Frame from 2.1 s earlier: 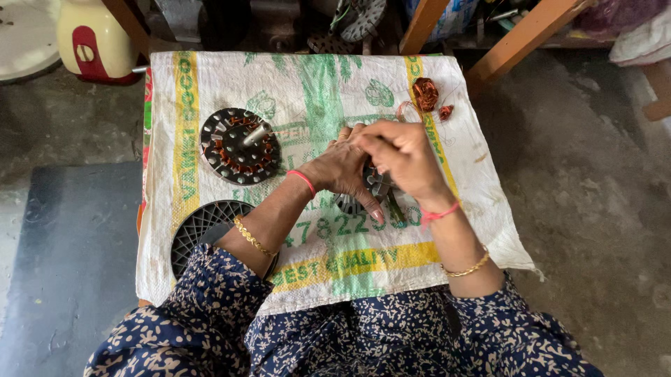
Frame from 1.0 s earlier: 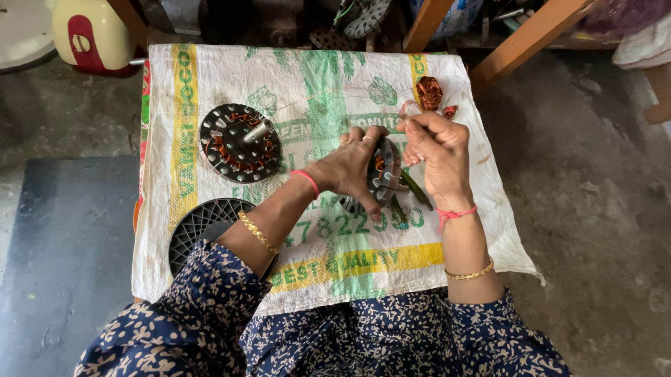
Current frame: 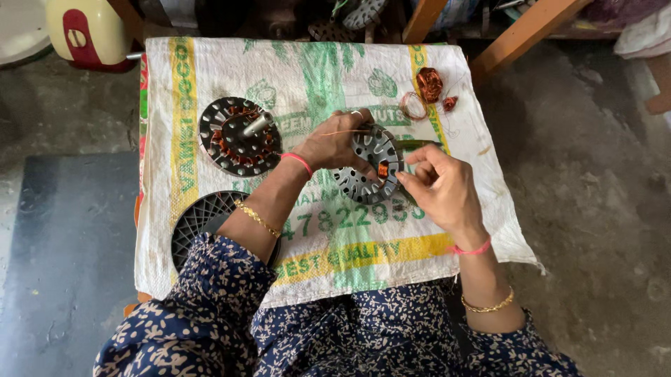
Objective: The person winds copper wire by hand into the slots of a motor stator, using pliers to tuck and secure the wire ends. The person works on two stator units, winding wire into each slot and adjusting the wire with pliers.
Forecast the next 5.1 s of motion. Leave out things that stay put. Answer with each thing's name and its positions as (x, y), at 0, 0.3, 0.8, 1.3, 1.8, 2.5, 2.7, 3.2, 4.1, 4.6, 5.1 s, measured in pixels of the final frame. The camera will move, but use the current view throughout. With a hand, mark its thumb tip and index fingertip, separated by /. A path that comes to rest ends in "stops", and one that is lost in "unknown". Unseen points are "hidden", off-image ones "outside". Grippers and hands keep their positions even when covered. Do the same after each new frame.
grey slotted motor stator with one copper coil: (367, 164) (368, 160) (367, 161) (366, 160) (363, 160) (365, 158) (370, 157) (375, 151) (380, 153) (376, 150) (376, 156)
thin copper wire strand: (397, 173) (395, 190) (375, 203) (363, 205) (373, 176) (376, 169) (377, 167) (379, 163) (381, 162) (390, 158) (375, 136)
left hand: (370, 180)/(370, 127) (370, 176)/(369, 125) (368, 176)/(366, 124) (369, 176)/(365, 128) (367, 173)/(364, 125) (367, 169)/(360, 126) (373, 165)/(365, 118) (372, 161)/(370, 160) (377, 163)/(375, 167) (383, 155)/(363, 153) (366, 135)/(362, 147)
right hand: (399, 176)/(408, 165) (400, 192)/(407, 190) (378, 206)/(380, 205) (364, 213)/(370, 205) (374, 182)/(383, 173) (383, 186)/(412, 145) (381, 185)/(403, 136) (386, 178)/(400, 138) (386, 177)/(393, 151) (377, 176)/(396, 145) (380, 176)/(394, 149)

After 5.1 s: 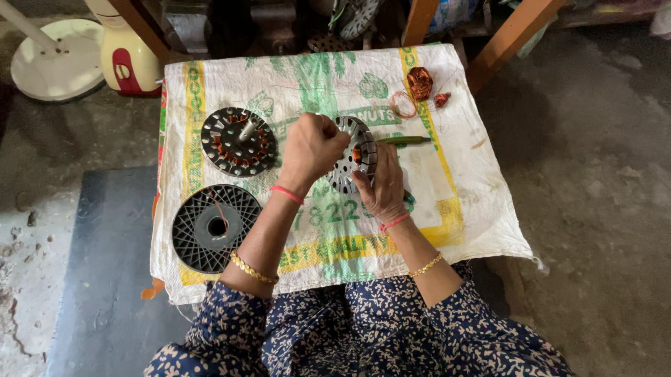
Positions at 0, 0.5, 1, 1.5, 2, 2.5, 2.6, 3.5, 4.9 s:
thin copper wire strand: (348, 135) (354, 157) (354, 157) (356, 153) (350, 109) (350, 169) (354, 174) (350, 177) (349, 166)
left hand: (339, 135)/(336, 146) (351, 159)/(351, 164) (348, 159)/(351, 161) (351, 156)/(347, 159) (343, 137)/(342, 103) (344, 170)/(350, 155) (354, 181)/(351, 160) (352, 179)/(352, 181) (346, 170)/(350, 166)

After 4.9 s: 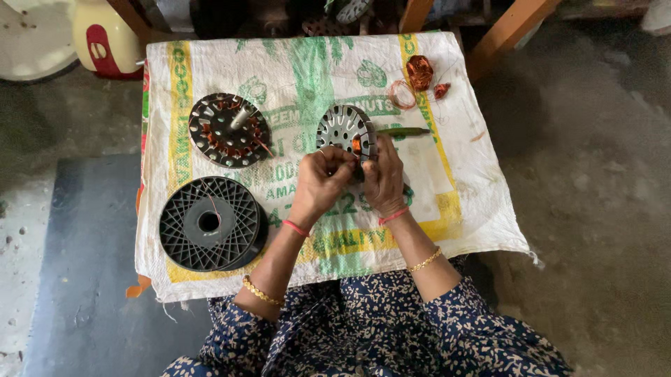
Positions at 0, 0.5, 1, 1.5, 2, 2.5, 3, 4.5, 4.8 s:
thin copper wire strand: (352, 161) (356, 163) (359, 164) (356, 164) (356, 164) (357, 158) (355, 156) (330, 152) (321, 141)
left hand: (349, 165)/(353, 161) (353, 165)/(353, 162) (360, 165)/(346, 169) (354, 167)/(347, 165) (355, 166)/(354, 164) (354, 160)/(354, 161) (350, 157)/(351, 159) (313, 140)/(336, 154) (302, 126)/(323, 140)

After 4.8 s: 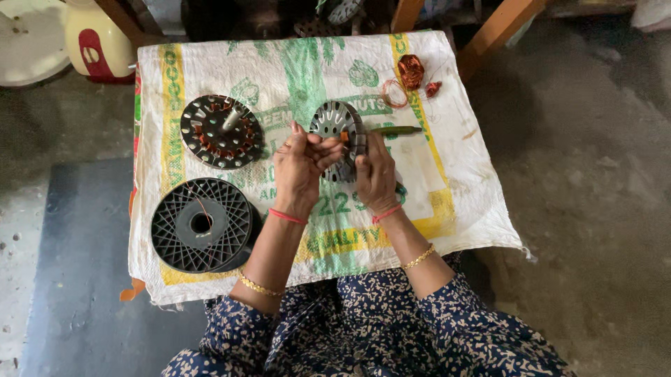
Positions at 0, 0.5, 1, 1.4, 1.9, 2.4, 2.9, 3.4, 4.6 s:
grey slotted motor stator with one copper coil: (337, 140) (339, 138) (340, 133) (341, 124) (337, 112) (325, 122) (320, 127) stops
thin copper wire strand: (312, 141) (309, 129) hidden hidden hidden hidden hidden (333, 73) (314, 92)
left hand: (293, 127)/(314, 141) (283, 113)/(304, 128) (364, 159)/(340, 126) (350, 151)/(342, 116) (337, 126)/(327, 107) (309, 130)/(305, 121) (304, 138)/(308, 120) (304, 130)/(308, 113) (311, 129)/(310, 112)
right hand: (358, 156)/(364, 130) (342, 160)/(358, 135) (352, 158)/(363, 133) (344, 166)/(368, 129) (353, 154)/(371, 126) (381, 144)/(388, 131) (345, 89)/(341, 88) (333, 69)/(334, 76) (315, 95)/(318, 91)

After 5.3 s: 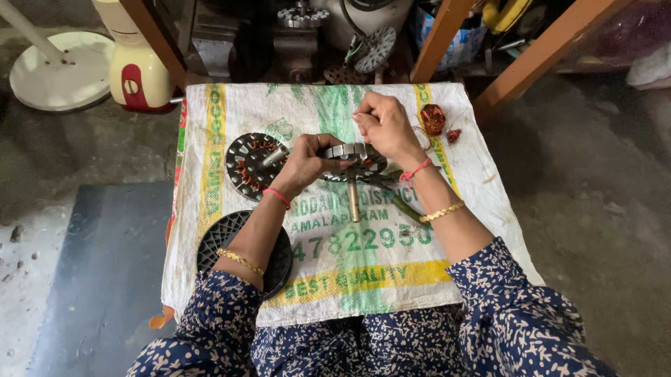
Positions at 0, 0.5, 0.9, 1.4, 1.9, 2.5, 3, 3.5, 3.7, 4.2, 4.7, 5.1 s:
grey slotted motor stator with one copper coil: (350, 162) (358, 168) (355, 171) (351, 161) (343, 159) (344, 156) (349, 155) (351, 160) (353, 160) (348, 182) (353, 185) (354, 187)
thin copper wire strand: (355, 118) (350, 123) (347, 125) (356, 109) (350, 99) (348, 98) (357, 103) (366, 122) (377, 124) (345, 134) (360, 133) (360, 156)
left hand: (348, 166)/(348, 155) (349, 178)/(351, 164) (348, 181)/(352, 167) (355, 158)/(353, 140) (352, 159)/(347, 141) (355, 154)/(344, 143) (358, 158)/(342, 148) (360, 162)/(350, 151) (364, 161)/(355, 149) (361, 203)/(345, 143) (353, 206)/(355, 151) (359, 226)/(369, 149)
right hand: (356, 118)/(361, 122) (347, 122)/(354, 126) (344, 126)/(349, 130) (360, 106)/(365, 113) (354, 94)/(357, 104) (350, 93)/(353, 104) (356, 101)/(363, 111) (364, 119)/(370, 128) (375, 127)/(379, 135) (345, 133)/(350, 141) (362, 134)/(364, 138) (369, 155)/(362, 158)

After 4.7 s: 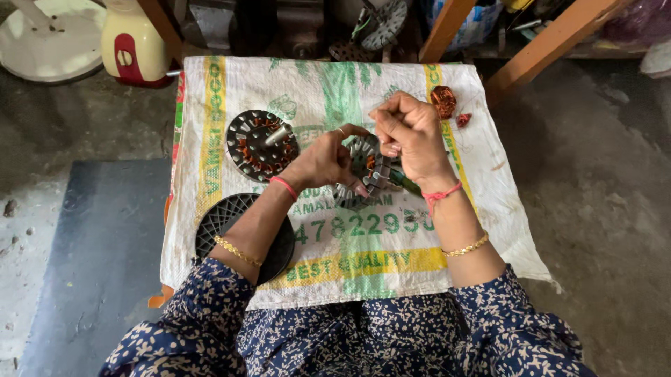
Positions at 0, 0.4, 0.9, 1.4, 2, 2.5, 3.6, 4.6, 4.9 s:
grey slotted motor stator with one copper coil: (360, 171) (361, 173) (363, 176) (358, 174) (361, 166) (369, 165) (368, 166) (375, 164) (375, 164)
thin copper wire strand: (371, 115) (370, 140) (377, 173) (366, 168) (354, 113) (420, 125) (331, 166) (356, 190) (393, 163)
left hand: (359, 193)/(363, 135) (365, 214)/(377, 133) (365, 217)/(376, 139) (363, 212)/(373, 141) (376, 197)/(364, 130) (375, 200)/(375, 115) (328, 162)/(333, 165) (327, 155)/(337, 160) (330, 162)/(336, 166)
right hand: (373, 117)/(376, 121) (381, 140)/(372, 143) (381, 178)/(401, 181) (367, 167)/(382, 179) (336, 132)/(364, 103) (418, 126)/(412, 129) (385, 172)/(390, 153) (361, 192)/(362, 188) (444, 140)/(435, 148)

